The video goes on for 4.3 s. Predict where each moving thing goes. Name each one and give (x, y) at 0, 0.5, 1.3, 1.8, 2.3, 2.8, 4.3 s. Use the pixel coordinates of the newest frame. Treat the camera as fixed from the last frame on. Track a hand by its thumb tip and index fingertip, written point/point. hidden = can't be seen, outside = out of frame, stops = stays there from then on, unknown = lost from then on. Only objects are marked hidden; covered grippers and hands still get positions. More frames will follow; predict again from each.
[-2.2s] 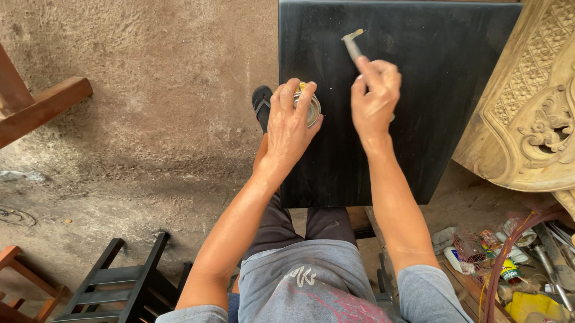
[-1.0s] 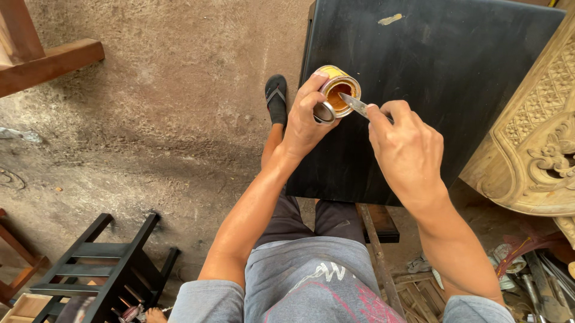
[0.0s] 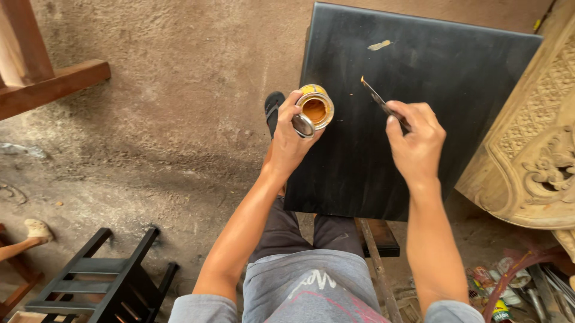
small yellow tin of wood filler: (315, 105) (317, 109) (318, 107) (317, 108) (316, 109) (312, 110) (255, 142)
metal putty knife: (385, 106) (384, 83) (382, 84) (382, 81) (380, 81) (377, 87) (336, 122)
round metal tin lid: (303, 126) (319, 116) (319, 113) (319, 114) (318, 115) (314, 116) (251, 149)
left hand: (324, 125)/(300, 108) (327, 130)/(325, 97) (326, 118)/(327, 97) (326, 118)/(327, 97) (325, 119)/(325, 98) (322, 120)/(322, 99) (266, 152)/(242, 129)
right hand: (388, 117)/(389, 102) (379, 85)/(377, 69) (375, 84)/(371, 69) (376, 79)/(372, 64) (375, 78)/(371, 63) (377, 93)/(373, 79) (342, 128)/(342, 118)

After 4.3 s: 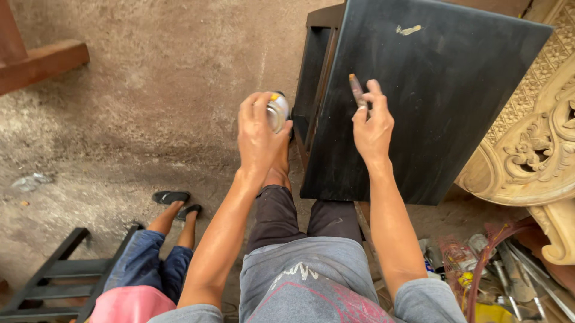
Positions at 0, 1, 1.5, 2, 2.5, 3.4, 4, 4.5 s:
small yellow tin of wood filler: (277, 109) (328, 92) (328, 93) (328, 94) (329, 94) (319, 91) stops
metal putty knife: (360, 97) (388, 85) (387, 87) (388, 90) (385, 89) (414, 66) (423, 71) (419, 68)
round metal tin lid: (272, 117) (328, 98) (328, 100) (329, 100) (330, 99) (320, 97) stops
left hand: (286, 123)/(267, 94) (335, 109)/(340, 75) (335, 110)/(341, 78) (336, 110)/(341, 77) (337, 108)/(340, 76) (329, 109)/(331, 75) stops
right hand: (366, 104)/(368, 94) (389, 91)/(389, 76) (385, 90)/(384, 74) (381, 89)/(378, 74) (380, 86)/(376, 72) (414, 73)/(415, 54) (415, 71)/(418, 53) (412, 70)/(414, 50)

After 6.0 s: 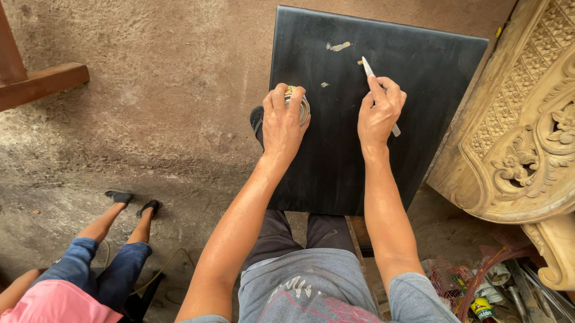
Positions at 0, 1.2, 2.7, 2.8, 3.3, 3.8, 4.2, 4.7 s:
metal putty knife: (377, 92) (369, 86) (375, 77) (374, 73) (364, 80) (357, 81) (382, 92) (379, 92)
right hand: (371, 91)/(369, 75) (364, 86)/(357, 73) (370, 81)/(358, 72) (370, 76)/(358, 67) (366, 90)/(356, 77) (357, 93)/(355, 74) (379, 96)/(369, 79) (375, 93)/(364, 80)

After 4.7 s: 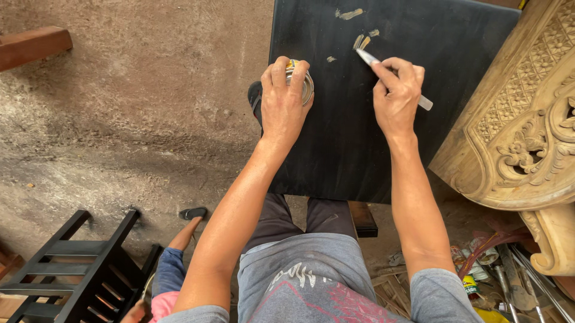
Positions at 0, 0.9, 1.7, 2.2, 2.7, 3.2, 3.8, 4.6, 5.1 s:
small yellow tin of wood filler: (298, 80) (292, 76) (291, 80) (289, 89) (297, 101) (331, 148) (321, 137) (321, 134) (306, 129)
metal putty knife: (389, 75) (385, 79) (382, 80) (359, 117) (356, 154) (356, 171) (371, 170) (365, 171) (348, 167)
round metal tin lid: (299, 85) (293, 81) (293, 85) (289, 94) (292, 107) (329, 156) (312, 148) (309, 149) (298, 147)
left hand: (308, 91)/(306, 63) (303, 89)/(301, 59) (301, 90)/(298, 61) (302, 102)/(295, 73) (305, 117)/(290, 84) (335, 161)/(328, 138) (326, 159)/(312, 137) (329, 149)/(307, 125) (318, 142)/(295, 121)
right hand: (384, 77)/(374, 61) (376, 80)/(362, 70) (374, 82)/(360, 71) (365, 124)/(355, 113) (355, 162)/(356, 148) (353, 182)/(356, 166) (368, 182)/(374, 164) (364, 181)/(369, 163) (356, 178)/(339, 162)

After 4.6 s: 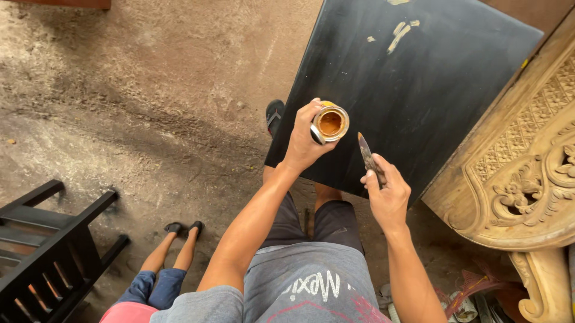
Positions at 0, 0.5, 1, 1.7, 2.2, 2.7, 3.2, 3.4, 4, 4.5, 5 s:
small yellow tin of wood filler: (331, 120) (318, 112) (308, 111) (312, 104) (310, 109) (319, 112) (316, 109) (314, 113) (341, 119) (339, 112) (340, 113)
metal putty knife: (370, 161) (358, 152) (356, 144) (331, 121) (371, 136) (373, 150) (388, 141) (391, 138) (382, 102) (378, 43) (385, 48)
round metal tin lid: (317, 135) (308, 129) (296, 128) (307, 130) (298, 125) (313, 128) (318, 116) (317, 119) hidden hidden (344, 123)
left hand: (336, 138)/(319, 107) (326, 128)/(310, 100) (313, 131)/(296, 98) (319, 123)/(312, 97) (315, 129)/(300, 96) (324, 133)/(310, 98) (325, 125)/(323, 91) (321, 130)/(323, 99) (345, 124)/(352, 103) (347, 124)/(355, 100) (342, 123)/(352, 97)
right hand: (369, 171)/(375, 154) (364, 164)/(350, 145) (364, 152)/(364, 138) (339, 124)/(337, 117) (370, 145)/(373, 126) (371, 157)/(374, 145) (389, 151)/(390, 138) (391, 147)/(393, 135) (381, 109)/(384, 95) (384, 53)/(380, 37) (378, 51)/(372, 36)

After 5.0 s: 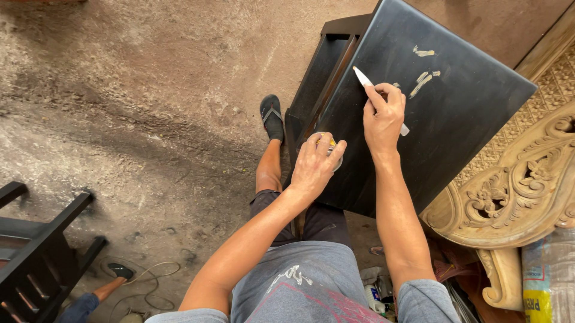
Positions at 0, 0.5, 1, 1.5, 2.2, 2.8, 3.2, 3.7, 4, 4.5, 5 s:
small yellow tin of wood filler: (330, 151) (328, 148) (326, 147) (324, 142) (323, 137) (323, 136) (322, 135) (323, 134) (324, 135) (319, 134) (318, 133)
metal putty knife: (377, 97) (376, 93) (375, 88) (377, 77) (394, 69) (388, 67) (391, 64) (391, 79) (386, 81) (387, 91) (390, 88)
round metal tin lid: (333, 161) (332, 157) (330, 157) (325, 147) (323, 143) (324, 142) (323, 142) (323, 140) (324, 141) (320, 140) (319, 140)
left hand: (331, 159)/(343, 140) (329, 161)/(342, 138) (327, 162)/(340, 138) (327, 156)/(339, 133) (323, 155)/(337, 126) (323, 153)/(337, 126) (322, 153)/(337, 126) (321, 152)/(337, 123) (324, 151)/(338, 124) (319, 153)/(333, 123) (319, 152)/(333, 124)
right hand: (370, 98)/(367, 85) (368, 94)/(363, 80) (369, 88)/(364, 76) (376, 85)/(371, 72) (387, 69)/(384, 56) (383, 68)/(380, 54) (385, 68)/(383, 51) (392, 89)/(393, 71) (387, 92)/(387, 75) (382, 94)/(378, 77) (384, 92)/(378, 75)

